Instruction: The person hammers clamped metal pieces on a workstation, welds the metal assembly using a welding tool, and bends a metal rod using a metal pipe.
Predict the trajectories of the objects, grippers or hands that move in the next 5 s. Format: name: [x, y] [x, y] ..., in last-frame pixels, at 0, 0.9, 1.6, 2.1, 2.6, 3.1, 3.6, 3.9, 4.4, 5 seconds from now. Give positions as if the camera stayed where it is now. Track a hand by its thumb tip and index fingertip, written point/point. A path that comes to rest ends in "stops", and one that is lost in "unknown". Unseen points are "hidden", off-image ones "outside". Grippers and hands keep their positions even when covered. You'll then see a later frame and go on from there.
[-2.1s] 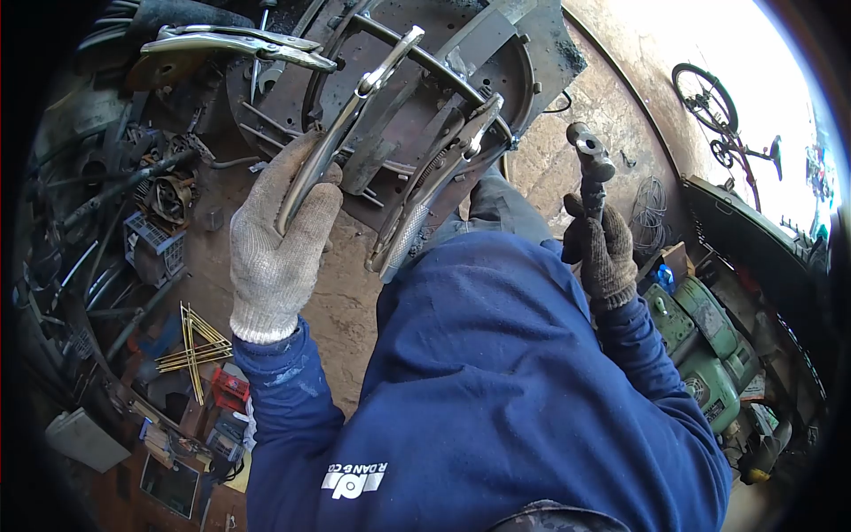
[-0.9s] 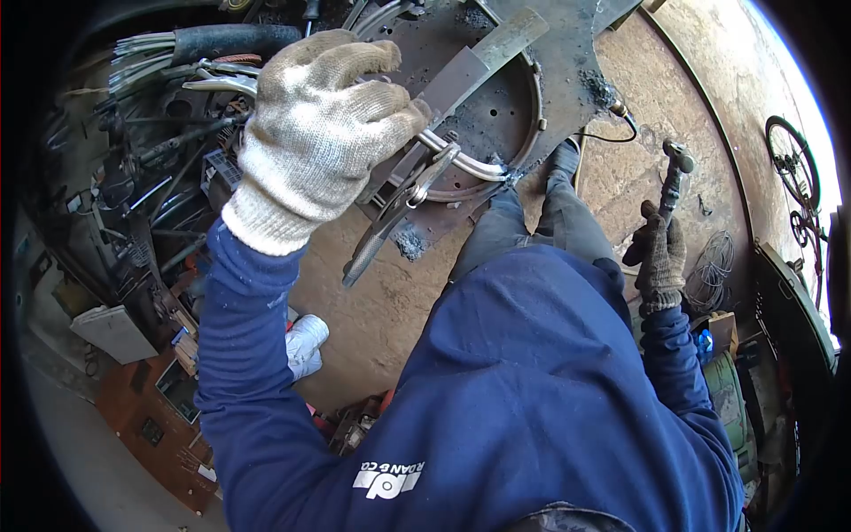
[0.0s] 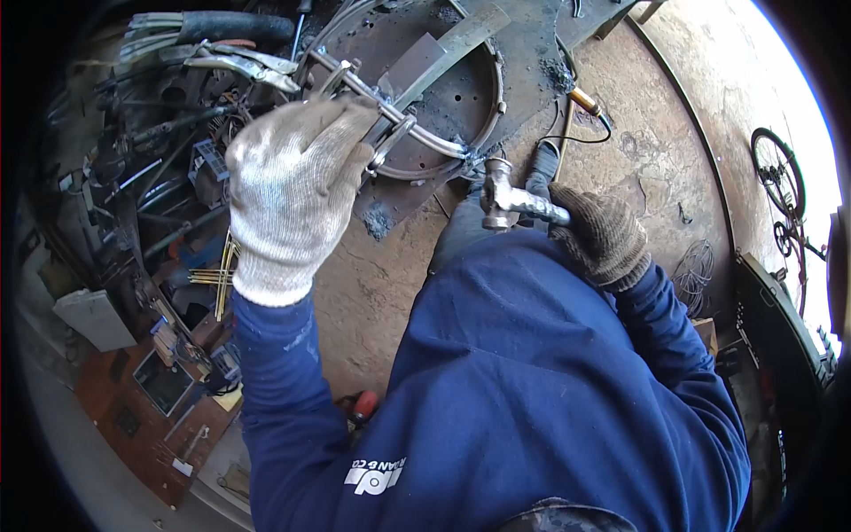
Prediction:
ball-peen hammer with metal pipe handle: [528, 202] [495, 224] [490, 169] [514, 215] [532, 218] [538, 213] [496, 194] [519, 223] [489, 192] [523, 234]
left hand: [359, 144]/[367, 110] [350, 213]/[338, 172] [349, 210]/[337, 171] [353, 212]/[334, 171] [382, 188]/[359, 168] [412, 160]/[358, 162] [416, 160]/[365, 173] [412, 158]/[361, 171] [407, 154]/[364, 165] [398, 155]/[360, 163]
right hand: [558, 233]/[556, 188] [506, 256]/[505, 220] [503, 201]/[503, 180] [522, 232]/[520, 205] [540, 233]/[532, 216] [546, 222]/[537, 204] [515, 206]/[506, 179] [529, 223]/[515, 190] [514, 205]/[507, 177] [532, 225]/[519, 188]

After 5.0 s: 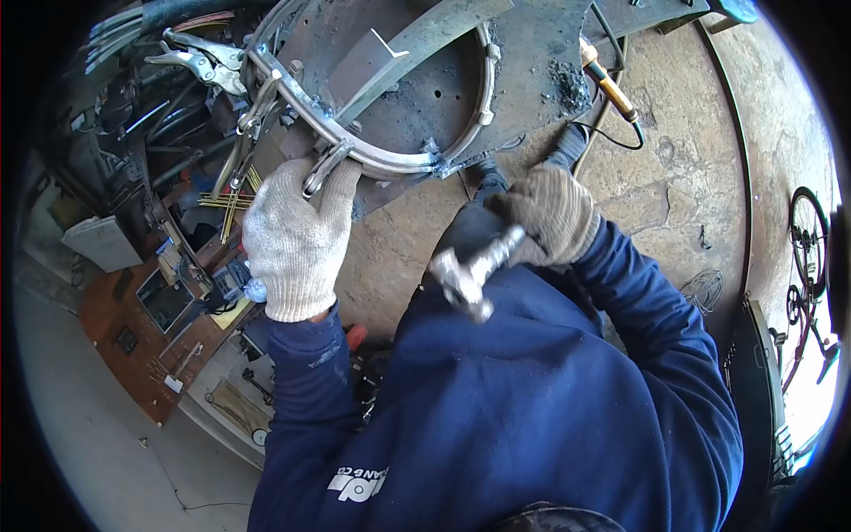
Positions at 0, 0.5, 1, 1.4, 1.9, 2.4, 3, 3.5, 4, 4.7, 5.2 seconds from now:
ball-peen hammer with metal pipe handle: [489, 261] [497, 234] [525, 216] [537, 213] [520, 213] [495, 200] [342, 109] [385, 144] [395, 174] [339, 28] outside
left hand: [351, 166]/[312, 171] [348, 169]/[313, 174] [332, 187]/[299, 169] [302, 229]/[273, 202] [299, 225]/[275, 199] [292, 236]/[269, 206] [288, 268]/[277, 193] [289, 247]/[291, 177] [294, 238]/[296, 177] [237, 249]/[246, 191] [179, 201]/[153, 185]
right hand: [500, 255]/[503, 203] [508, 249]/[508, 209] [530, 252]/[527, 221] [539, 249]/[541, 212] [526, 251]/[528, 212] [489, 245]/[502, 203] [356, 204]/[394, 158] [359, 228]/[420, 167] [378, 236]/[396, 167] [336, 122]/[407, 92] [447, 70]/[475, 53]

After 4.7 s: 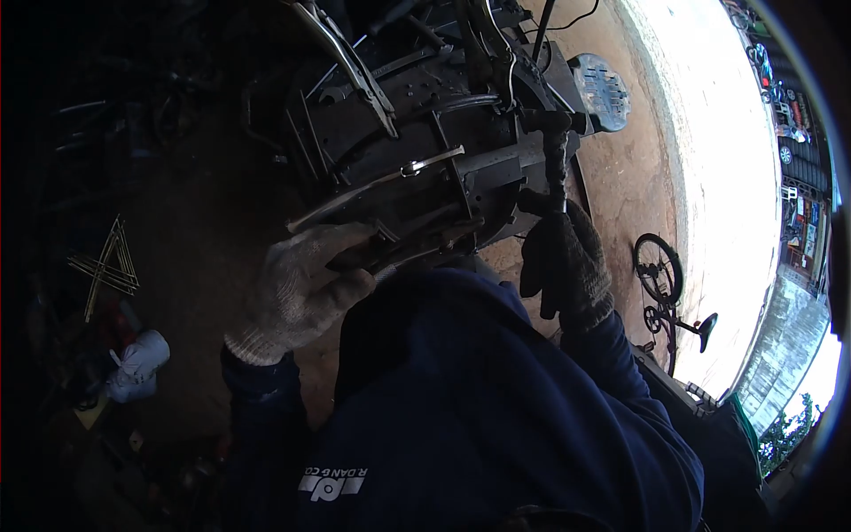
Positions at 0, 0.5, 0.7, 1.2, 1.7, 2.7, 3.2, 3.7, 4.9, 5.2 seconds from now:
ball-peen hammer with metal pipe handle: [556, 166] [576, 156] [577, 144] [589, 130] [561, 143] [523, 98] [533, 120] stops
black welding electrode holder with cable: hidden hidden hidden hidden hidden hidden outside hidden [538, 178] [537, 177]
left hand: [375, 287]/[368, 231] [304, 207]/[281, 162] [340, 210]/[329, 171] [358, 211]/[351, 170] [372, 207]/[354, 162] [368, 207]/[349, 162] [368, 229]/[327, 176] [384, 271]/[369, 247] [397, 268]/[378, 245] [396, 273]/[377, 243]
right hand: [556, 211]/[529, 200] [567, 200]/[549, 188] [568, 178]/[574, 168] [576, 154]/[580, 149] [560, 162]/[561, 162] [549, 130]/[556, 96] outside [737, 25]/[724, 3] [539, 232]/[549, 187] [538, 229]/[546, 185]

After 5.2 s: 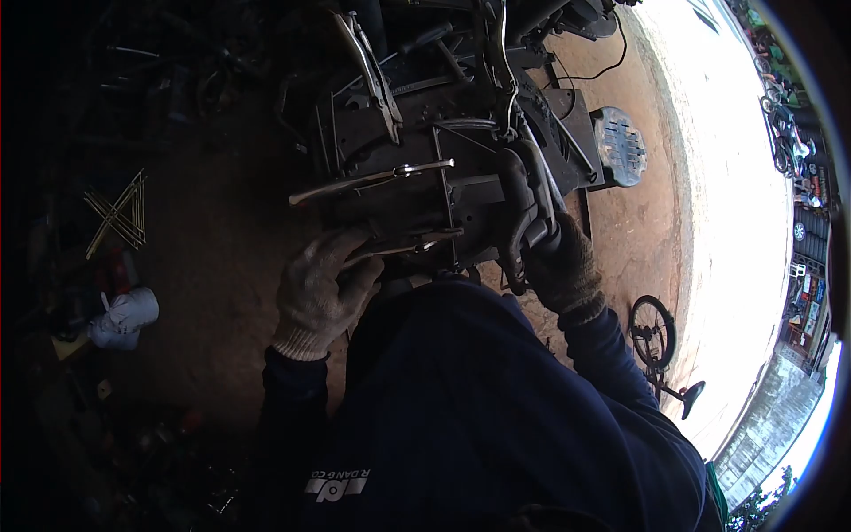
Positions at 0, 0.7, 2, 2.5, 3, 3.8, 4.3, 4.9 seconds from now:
black welding electrode holder with cable: [527, 203] [526, 196] [528, 194] [531, 199] [528, 200] [538, 195] [539, 158] [561, 63]
left hand: [376, 265]/[365, 234] [378, 263]/[364, 233] [373, 265]/[361, 232] [374, 264]/[368, 239] [378, 265]/[372, 239] [377, 262]/[367, 234] [391, 216]/[379, 183] [447, 72]/[432, 52]
right hand: [520, 253]/[535, 213] [526, 253]/[537, 216] [520, 265]/[525, 222] [521, 258]/[537, 217] [522, 253]/[533, 214] [525, 253]/[536, 217] [535, 207]/[541, 184] [561, 101]/[564, 78]

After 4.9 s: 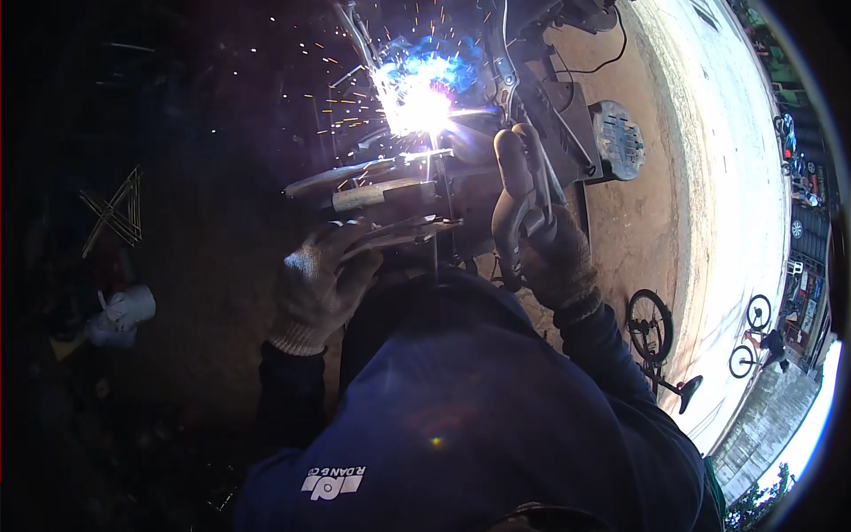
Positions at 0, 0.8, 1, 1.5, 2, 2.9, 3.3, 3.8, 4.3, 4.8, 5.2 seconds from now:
black welding electrode holder with cable: [521, 186] [597, 69] [618, 90] [722, 121] [737, 18] hidden hidden hidden hidden hidden hidden
left hand: [378, 257]/[362, 224] [468, 88]/[466, 66] [486, 102]/[485, 80] [477, 138]/[474, 117] [426, 220]/[422, 195] [373, 340]/[369, 330] [361, 349]/[357, 341] [405, 303]/[395, 301] [469, 293]/[457, 293] [358, 189]/[337, 197] [364, 176]/[339, 178]
right hand: [515, 241]/[522, 210] [594, 97]/[595, 80] [611, 115]/[608, 103] [722, 143]/[705, 139] unknown

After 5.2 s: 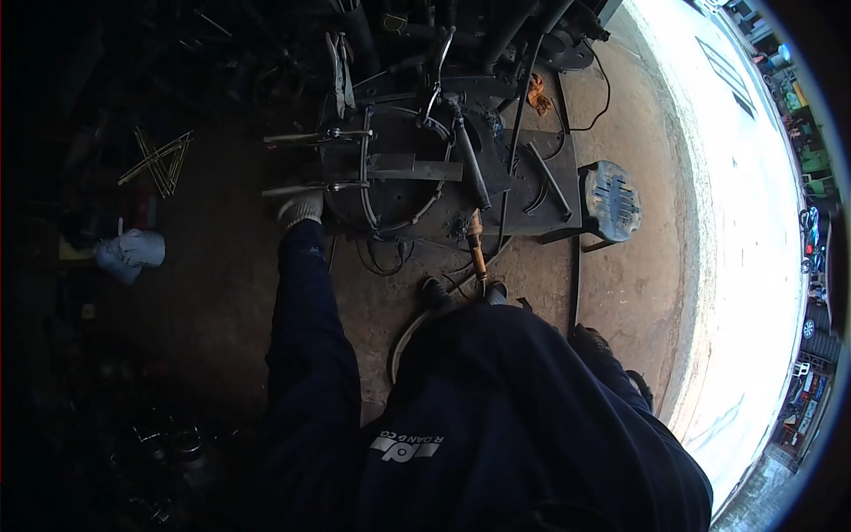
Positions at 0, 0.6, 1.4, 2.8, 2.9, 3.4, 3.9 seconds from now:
ball-peen hammer with metal pipe handle: [469, 156] [465, 144] [526, 188] [467, 86] [465, 80] [474, 74] hidden
left hand: [311, 178]/[294, 178] [300, 187]/[289, 193] [303, 192]/[296, 200] [307, 193]/[299, 199] [309, 194]/[299, 198] [307, 197]/[302, 200] [284, 295]/[287, 299]
right hand: [575, 324]/[571, 333] [474, 186]/[491, 174] [535, 244]/[543, 236] [465, 96]/[473, 84] [455, 90]/[457, 74] [498, 103]/[507, 64] [541, 223]/[556, 201]

